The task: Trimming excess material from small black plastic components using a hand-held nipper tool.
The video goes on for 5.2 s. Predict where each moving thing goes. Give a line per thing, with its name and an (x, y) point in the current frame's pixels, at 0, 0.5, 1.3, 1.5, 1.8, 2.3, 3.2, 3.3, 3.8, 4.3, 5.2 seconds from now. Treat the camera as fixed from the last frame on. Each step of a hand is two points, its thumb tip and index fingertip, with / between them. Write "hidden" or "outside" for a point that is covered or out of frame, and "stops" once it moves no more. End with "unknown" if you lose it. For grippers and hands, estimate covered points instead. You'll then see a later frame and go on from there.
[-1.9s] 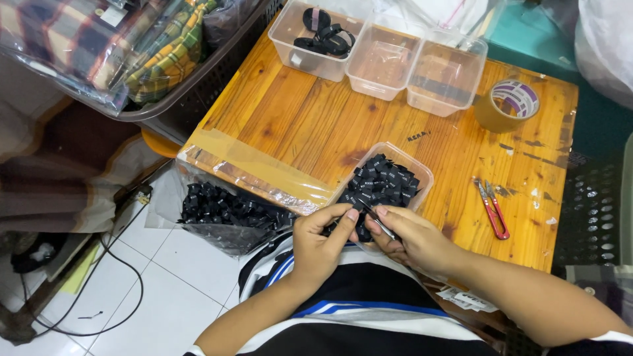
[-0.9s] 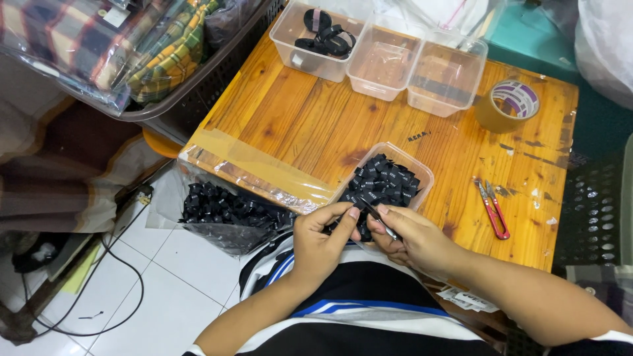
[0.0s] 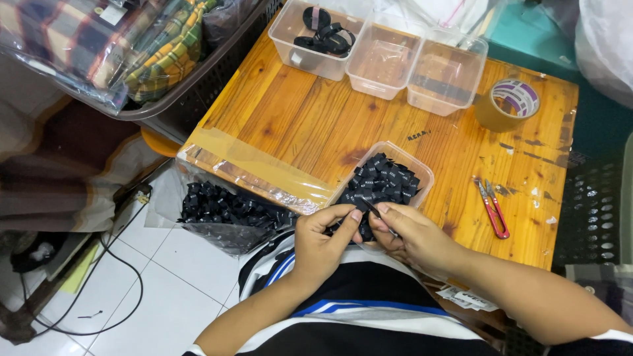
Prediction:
black metal thread snips: (382, 220) (400, 202) (383, 221) (383, 227) (381, 225) (382, 227) (382, 226) (382, 226) (383, 227) (381, 225) (401, 209)
black printed label ribbon: (358, 209) (369, 216) (356, 208) (358, 210) (358, 209) (359, 210) (358, 210) (358, 210) (359, 210) (360, 210) (355, 206)
right hand: (380, 202)/(380, 231) (376, 206)/(372, 199) (380, 206)/(377, 229) (379, 206)/(375, 235) (378, 206)/(376, 236) (376, 205)/(378, 234) (376, 207)/(381, 237) (375, 207)/(382, 237) (375, 207)/(381, 235) (376, 205)/(384, 236) (402, 191)/(382, 208)

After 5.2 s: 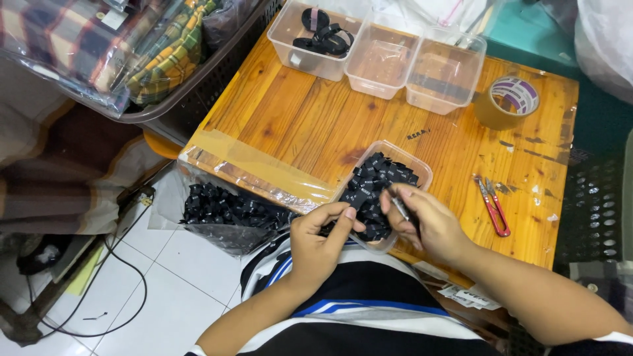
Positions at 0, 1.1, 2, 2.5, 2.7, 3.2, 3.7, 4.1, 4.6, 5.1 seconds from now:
black metal thread snips: (401, 208) (380, 224) (391, 206) (398, 212) (382, 219) (381, 221) (382, 226) (381, 225) (386, 220) (402, 198)
black printed label ribbon: (354, 205) (357, 209) (368, 219) (352, 204) (352, 204) (347, 201) (356, 209) (356, 209) (357, 208) (367, 216)
left hand: (354, 209)/(361, 210) (360, 212)/(367, 213) (373, 220)/(375, 218) (353, 207)/(358, 209) (351, 205)/(357, 208) (345, 204)/(354, 204) (359, 211)/(365, 212) (359, 211)/(366, 212) (357, 210)/(365, 214) (371, 218)/(373, 219)
right hand: (401, 190)/(381, 207) (377, 205)/(375, 237) (373, 209)/(369, 204) (395, 196)/(380, 213) (381, 208)/(374, 229) (380, 208)/(376, 231) (379, 209)/(376, 234) (377, 208)/(378, 236) (383, 202)/(376, 226) (381, 202)/(376, 192)

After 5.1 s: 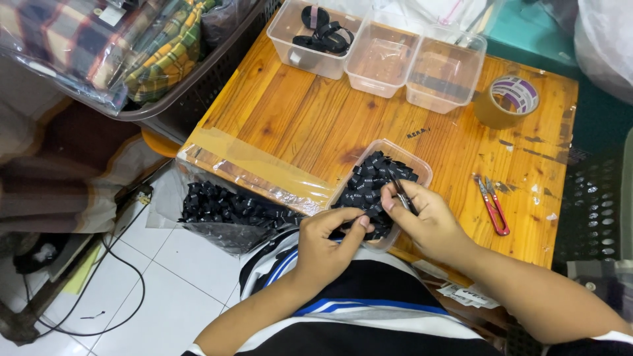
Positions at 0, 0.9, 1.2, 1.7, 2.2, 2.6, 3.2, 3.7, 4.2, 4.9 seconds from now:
black metal thread snips: (403, 197) (381, 220) (381, 222) (378, 221) (377, 219) (377, 222) (376, 224) (382, 220) (385, 216) (398, 194)
left hand: (372, 216)/(373, 217) (361, 215)/(361, 207) (366, 216)/(364, 208) (368, 215)/(368, 209) (366, 215)/(365, 185) (369, 214)/(372, 214) (370, 218)/(369, 221) (375, 218)/(371, 225) (370, 218)/(374, 218) (369, 218)/(352, 166)
right hand: (381, 200)/(376, 191) (382, 208)/(378, 234) (379, 207)/(379, 235) (375, 207)/(381, 238) (375, 206)/(381, 236) (376, 209)/(382, 237) (374, 212)/(384, 239) (380, 207)/(392, 237) (384, 203)/(398, 235) (375, 203)/(366, 193)

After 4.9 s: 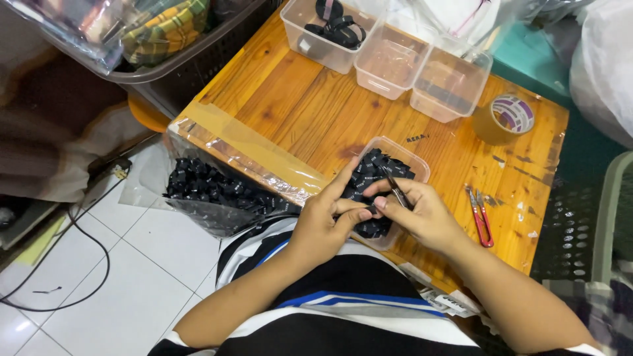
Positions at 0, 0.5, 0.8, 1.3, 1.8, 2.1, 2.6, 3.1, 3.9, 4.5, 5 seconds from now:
black metal thread snips: (398, 192) (412, 184) (411, 174) (386, 214) (380, 215) (379, 216) (379, 216) (378, 217) (406, 199) (389, 215) (380, 216)
black printed label ribbon: (369, 208) (368, 202) (363, 196) (360, 197) (363, 199) (363, 199) (362, 200) (362, 202) (371, 210) (359, 193) (362, 200)
left hand: (366, 213)/(355, 158) (372, 211)/(372, 193) (365, 205)/(369, 200) (359, 197)/(366, 199) (363, 201)/(370, 204) (362, 200)/(369, 205) (362, 201)/(370, 208) (363, 205)/(369, 212) (374, 211)/(379, 205) (358, 195)/(366, 198) (362, 200)/(365, 199)
right hand: (373, 198)/(364, 187) (385, 193)/(382, 187) (406, 181)/(392, 187) (389, 199)/(374, 227) (382, 200)/(378, 232) (380, 201)/(379, 232) (378, 201)/(382, 232) (378, 203)/(385, 234) (376, 204)/(376, 197) (388, 199)/(372, 222) (380, 199)/(375, 231)

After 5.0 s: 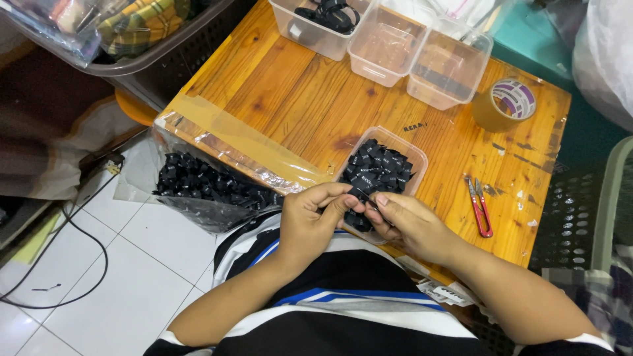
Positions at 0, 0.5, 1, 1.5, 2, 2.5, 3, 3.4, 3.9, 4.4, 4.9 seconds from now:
black metal thread snips: (377, 210) (375, 209) (373, 208) (372, 207) (402, 192) (394, 201) (379, 212) (376, 210) stops
black printed label ribbon: (357, 195) (358, 197) (357, 197) (358, 199) (365, 205) (353, 186) (357, 193) stops
left hand: (357, 195)/(361, 194) (360, 196)/(362, 192) (359, 196)/(359, 193) (362, 200)/(364, 198) (372, 210)/(365, 181) (352, 192)/(356, 190) (359, 196)/(364, 198) stops
right hand: (376, 193)/(371, 225) (377, 192)/(376, 226) (374, 195)/(379, 230) (375, 195)/(377, 228) (370, 195)/(369, 190) (395, 184)/(371, 201) (379, 195)/(370, 224) (376, 195)/(373, 225) stops

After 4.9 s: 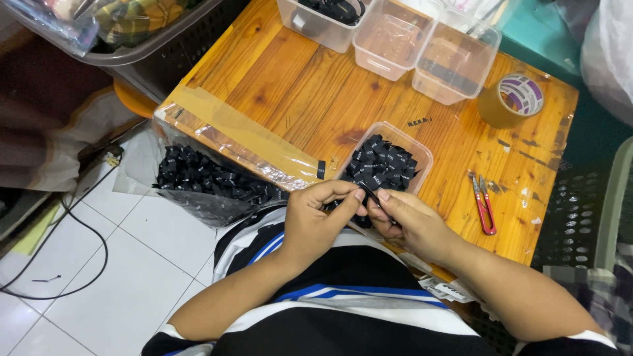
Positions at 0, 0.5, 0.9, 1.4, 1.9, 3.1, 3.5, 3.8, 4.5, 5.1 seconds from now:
black metal thread snips: (377, 203) (398, 189) (418, 171) (389, 201) (379, 200) (397, 191) (402, 188) (383, 200) (377, 202) (375, 201)
black printed label ribbon: (361, 188) (367, 195) (375, 191) (353, 179) (360, 187) (368, 197) (361, 183) (355, 180) (359, 187) (359, 188)
left hand: (363, 193)/(369, 194) (368, 199)/(371, 199) (368, 198)/(371, 194) (353, 181)/(354, 181) (362, 191)/(365, 190) (371, 202)/(372, 197) (358, 190)/(362, 190) (352, 183)/(357, 184) (360, 189)/(364, 191) (360, 191)/(364, 196)
right hand: (378, 189)/(381, 221) (387, 188)/(374, 193) (392, 178)/(390, 175) (390, 183)/(375, 207) (380, 188)/(377, 220) (381, 187)/(375, 186) (411, 166)/(380, 185) (386, 188)/(372, 210) (377, 188)/(377, 217) (378, 189)/(381, 220)

